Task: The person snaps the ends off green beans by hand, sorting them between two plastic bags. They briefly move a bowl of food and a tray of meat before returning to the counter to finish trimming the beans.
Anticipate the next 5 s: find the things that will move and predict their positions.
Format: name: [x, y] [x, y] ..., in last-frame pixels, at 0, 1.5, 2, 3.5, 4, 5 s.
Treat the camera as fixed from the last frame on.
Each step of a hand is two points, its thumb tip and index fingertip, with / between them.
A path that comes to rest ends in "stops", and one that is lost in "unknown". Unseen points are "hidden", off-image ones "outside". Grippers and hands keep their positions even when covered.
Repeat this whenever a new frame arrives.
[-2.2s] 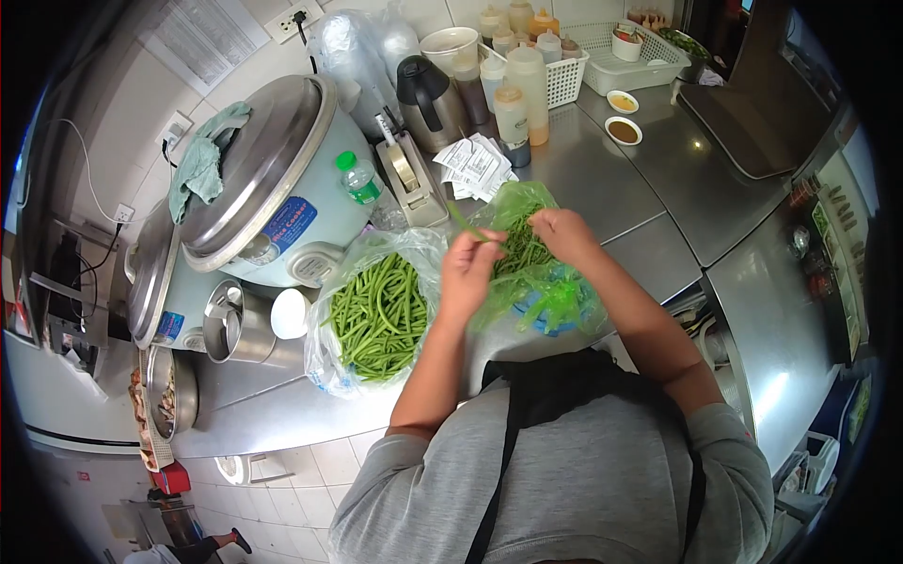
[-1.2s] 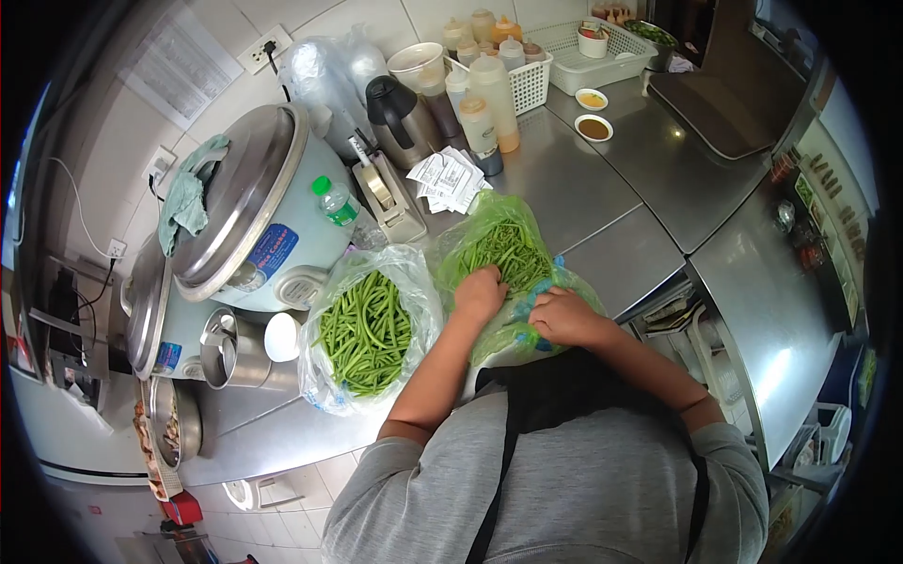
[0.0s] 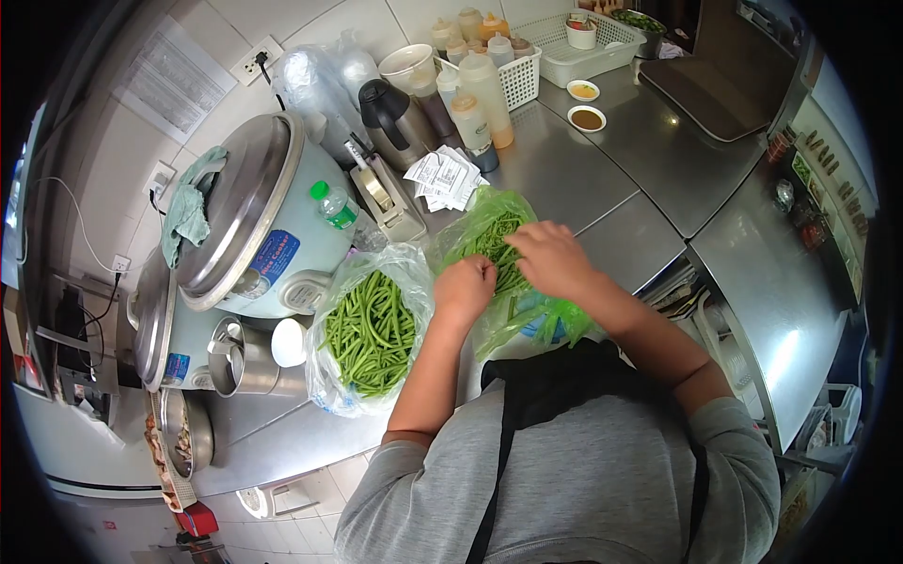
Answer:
small handful of green beans: hidden [480, 258] [451, 261] [476, 254] [465, 256] [467, 252]
left hand: [491, 269]/[486, 270] [487, 257]/[492, 251] [459, 257]/[466, 255] [469, 245]/[478, 246] [469, 254]/[476, 248] [479, 256]/[480, 250]
right hand: [523, 254]/[517, 245] [515, 233]/[512, 248] [528, 247]/[527, 247] [506, 268]/[508, 277] [502, 233]/[497, 242] [480, 234]/[481, 232]

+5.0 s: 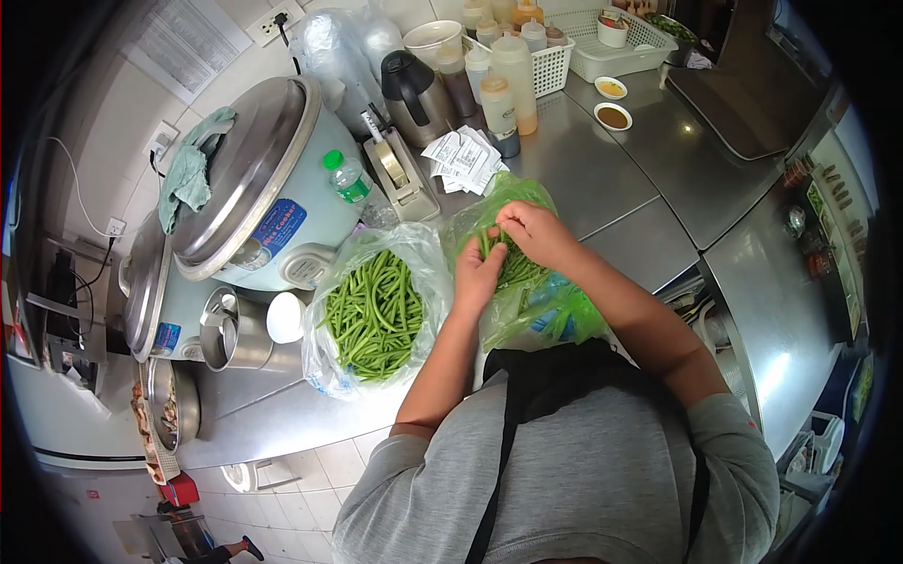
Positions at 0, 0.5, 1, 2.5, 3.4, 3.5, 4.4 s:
small handful of green beans: [487, 240] [469, 232] [483, 248] [500, 224] [502, 232] hidden hidden
left hand: [498, 245]/[500, 238] [481, 230]/[488, 232] [495, 251]/[495, 244] [500, 217]/[505, 209] [506, 226]/[514, 238] [507, 239]/[513, 250] [492, 253]/[476, 255]
right hand: [504, 222]/[504, 220] [514, 228]/[513, 226] [498, 243]/[504, 248] [514, 240]/[514, 233] [531, 227]/[533, 233] [526, 225]/[523, 224] [545, 255]/[553, 254]

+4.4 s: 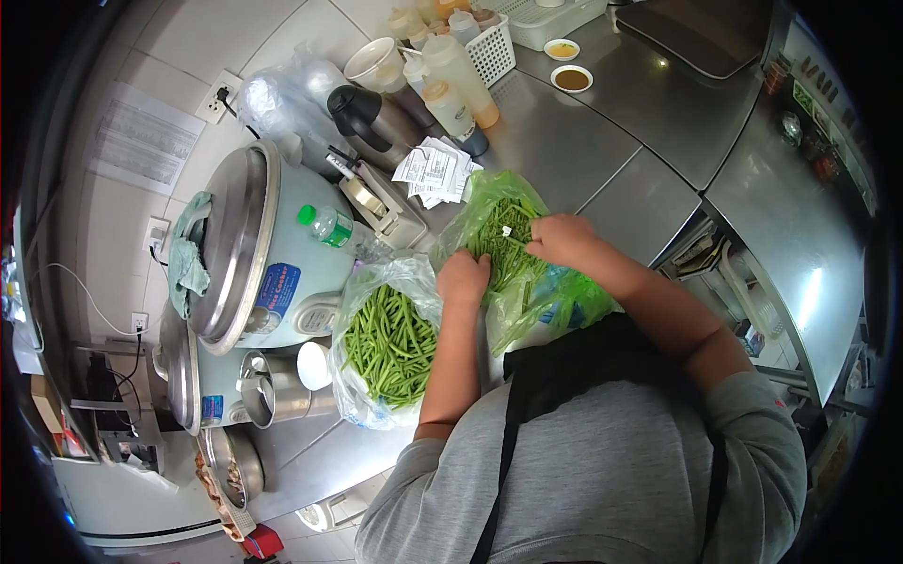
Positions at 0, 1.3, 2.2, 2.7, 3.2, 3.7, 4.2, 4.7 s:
small handful of green beans: hidden [494, 241] [467, 238] [474, 237] [481, 236] [488, 236] [469, 237] hidden
left hand: [483, 258]/[469, 263] [502, 253]/[492, 251] [485, 234]/[486, 237] [489, 262]/[480, 261] [493, 258]/[484, 257] [499, 240]/[501, 237] [484, 234]/[483, 234] [471, 243]/[467, 241]
right hand: [532, 247]/[542, 242] [517, 234]/[526, 231] [507, 214]/[513, 227] [515, 260]/[520, 255] [517, 234]/[520, 230] [510, 208]/[510, 221] [507, 230]/[514, 235] [512, 241]/[531, 244]

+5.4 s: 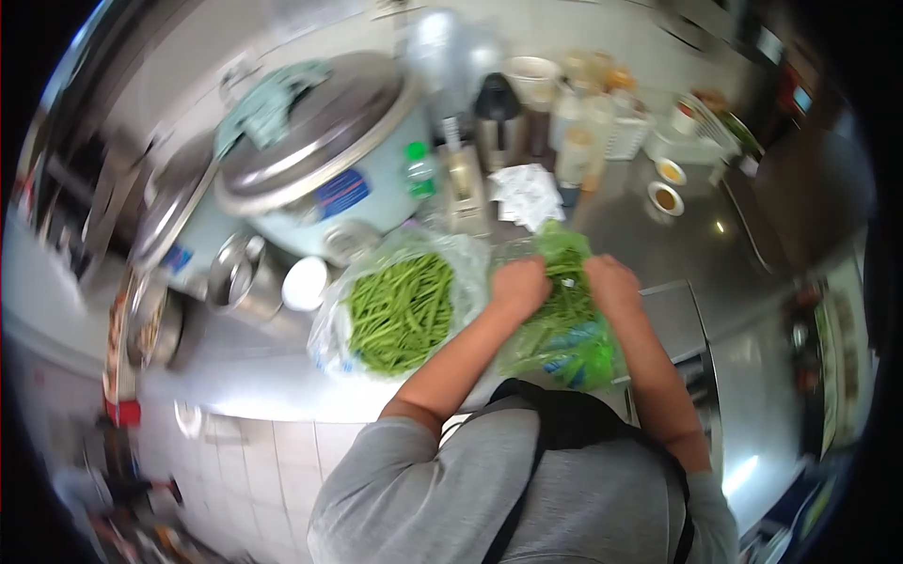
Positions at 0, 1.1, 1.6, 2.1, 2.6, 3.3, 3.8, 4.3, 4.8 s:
blue cleaning cloth: [576, 345] [576, 345] [576, 345] [576, 345] [576, 345] [576, 345] [576, 345] [597, 324] [658, 328]
small handful of green beans: hidden [555, 264] [419, 264] hidden hidden hidden hidden hidden hidden
small white scrap: [567, 282] [567, 282] [567, 282] [556, 306] [542, 333] [550, 325] [543, 314] [545, 300] [543, 286]
left hand: [542, 279]/[534, 272] [566, 265]/[569, 272] [424, 273]/[410, 265] [545, 310]/[544, 295] [563, 323]/[557, 322] [559, 310]/[551, 313] [546, 297]/[537, 299] [544, 283]/[538, 284] [542, 276]/[536, 278]
right hand: [592, 274]/[593, 270] [573, 275]/[571, 286] [577, 295]/[590, 303] [581, 306]/[583, 311] [571, 334]/[573, 324] [601, 330]/[611, 309] [611, 373]/[629, 339] [564, 375]/[565, 336] [651, 337]/[680, 310]

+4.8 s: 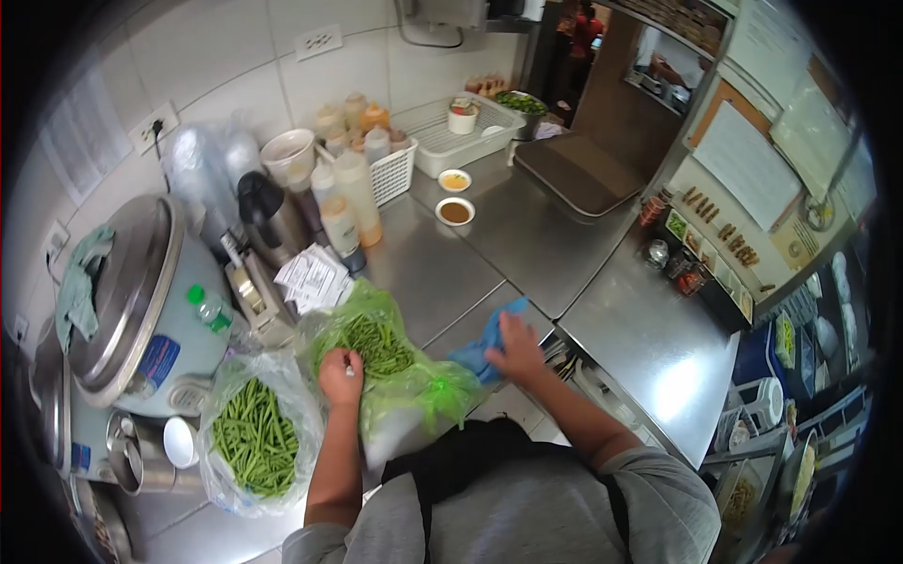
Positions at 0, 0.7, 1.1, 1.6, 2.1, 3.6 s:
blue cleaning cloth: [488, 344] [455, 309] stops
small white scrap: [348, 371] [372, 390] [364, 396] [364, 396] [364, 396] hidden
left hand: [353, 354]/[349, 357] [378, 372]/[372, 377] [365, 362]/[347, 355] [312, 323]/[306, 322] [339, 328]/[326, 317] [365, 385]/[357, 380]
right hand: [487, 353]/[505, 314] [451, 304]/[447, 282] [388, 324]/[393, 314] [401, 309]/[400, 308] [408, 332]/[406, 325] [396, 364]/[394, 360]

